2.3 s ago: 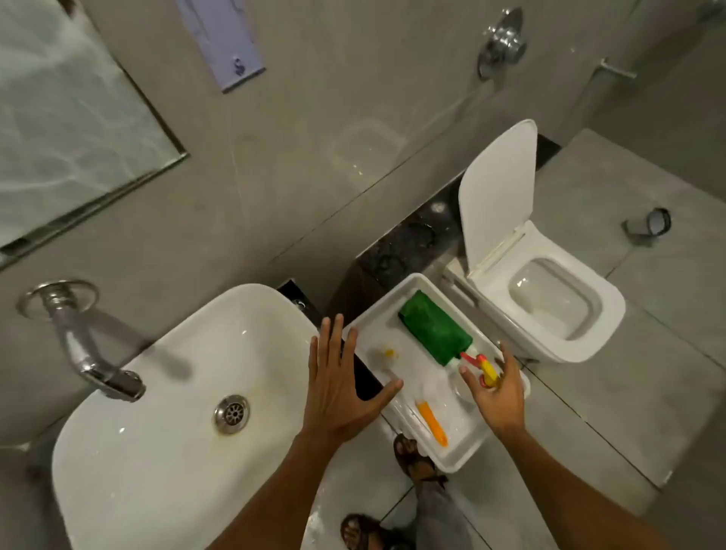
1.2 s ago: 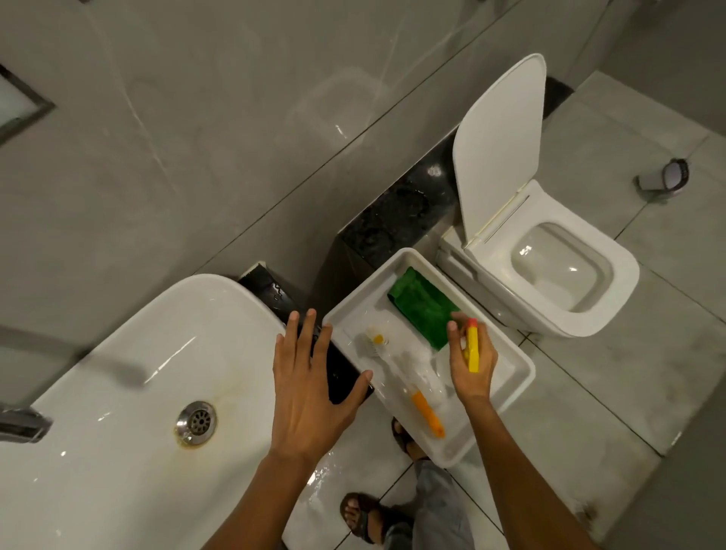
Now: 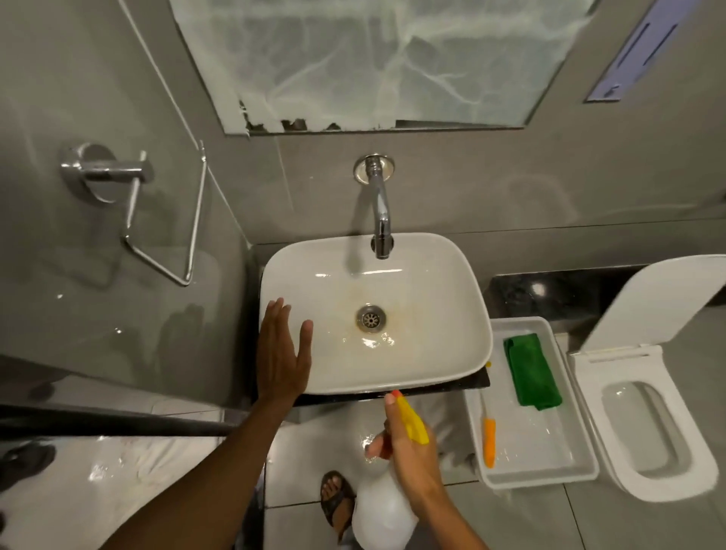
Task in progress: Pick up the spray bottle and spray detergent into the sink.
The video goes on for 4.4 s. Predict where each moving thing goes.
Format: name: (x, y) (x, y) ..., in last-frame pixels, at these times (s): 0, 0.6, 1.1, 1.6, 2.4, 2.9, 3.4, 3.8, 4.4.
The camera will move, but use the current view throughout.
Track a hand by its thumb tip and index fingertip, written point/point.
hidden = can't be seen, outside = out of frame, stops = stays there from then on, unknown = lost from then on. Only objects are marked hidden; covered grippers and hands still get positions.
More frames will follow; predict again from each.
clear spray bottle with yellow and red trigger: (394, 476) (406, 446) (442, 476) (401, 503) (408, 445) (437, 495) (388, 498) (369, 435) (438, 432)
right hand: (390, 397)/(372, 428) (434, 381)/(417, 372) (468, 389)/(445, 421) (409, 405)/(392, 435) (433, 361)/(410, 377) (444, 391)/(424, 420) (382, 381)/(378, 426) (379, 340)/(363, 375) (463, 351)/(444, 368)

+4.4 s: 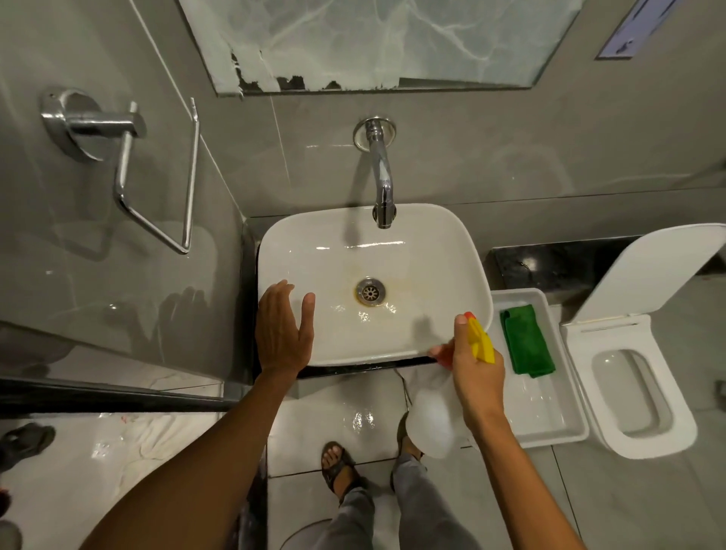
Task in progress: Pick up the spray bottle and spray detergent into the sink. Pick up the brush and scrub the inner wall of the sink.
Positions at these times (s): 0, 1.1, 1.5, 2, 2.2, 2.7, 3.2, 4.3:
clear spray bottle with yellow and red trigger: (446, 397) (576, 382) (555, 387) (545, 398) stops
white scrub brush with orange handle: (483, 383) (483, 383) (483, 383) (483, 383) (483, 383) (481, 375) (539, 341) (427, 335)
left hand: (309, 295)/(295, 289) (512, 312)/(487, 279) (515, 314)/(498, 280) (515, 314)/(492, 285) (518, 316)/(493, 287) (517, 316)/(493, 287) (490, 304)/(461, 270) (319, 285)/(300, 282)
right hand: (470, 319)/(449, 337) (573, 351)/(557, 349) (558, 361)/(553, 357) (539, 381)/(542, 378) (543, 393)/(561, 400) (491, 386)/(492, 386) (547, 343)/(536, 356) (432, 352)/(429, 362)

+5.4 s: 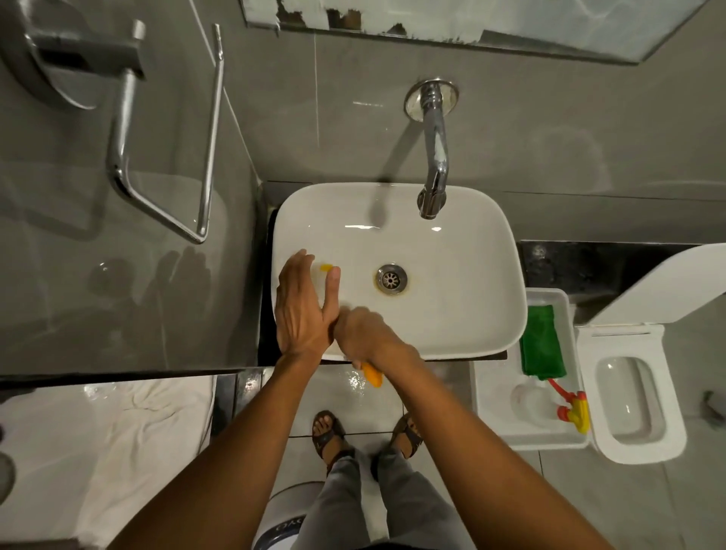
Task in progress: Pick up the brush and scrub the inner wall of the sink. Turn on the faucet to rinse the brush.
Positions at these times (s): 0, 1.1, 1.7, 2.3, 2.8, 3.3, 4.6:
white scrub brush with orange handle: (346, 322) (354, 288) (467, 364) (353, 367) (442, 314) (467, 321) (452, 325)
left hand: (334, 269)/(311, 257) (314, 266)/(304, 259) (323, 268)/(306, 260) (316, 321)/(280, 283) (468, 204)/(421, 233) (463, 205)/(411, 214) (443, 209)/(427, 214)
right hand: (351, 327)/(344, 335) (355, 300)/(355, 303) (477, 372)/(473, 365) (351, 368)/(352, 388) (438, 321)/(433, 332) (465, 329)/(458, 341) (451, 330)/(445, 345)

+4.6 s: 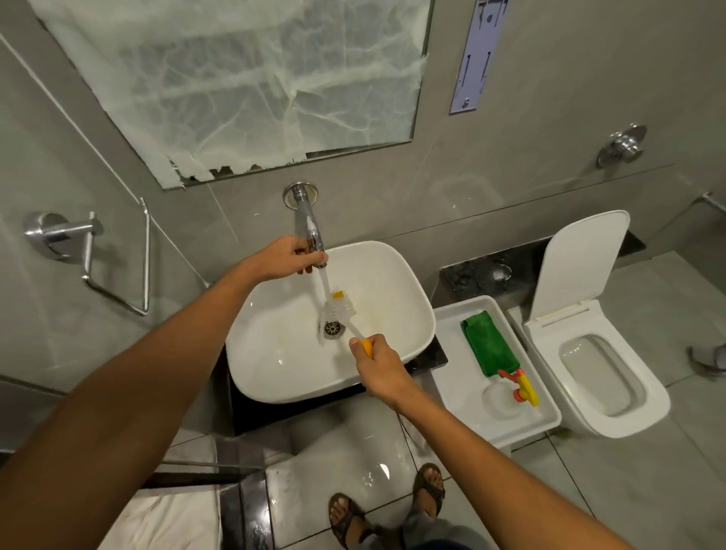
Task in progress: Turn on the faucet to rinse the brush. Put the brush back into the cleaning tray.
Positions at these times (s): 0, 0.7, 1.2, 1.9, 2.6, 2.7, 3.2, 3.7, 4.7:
white scrub brush with orange handle: (356, 335) (353, 337) (351, 339) (346, 337) (349, 335) (360, 335) (471, 334) (474, 359) (460, 362)
left hand: (325, 258)/(320, 265) (321, 260)/(321, 254) (319, 257)/(320, 252) (324, 258)/(318, 253) (332, 250)/(305, 256) (329, 249)/(304, 257) (394, 287)/(376, 292) (466, 327)/(441, 290) (464, 326)/(439, 296)

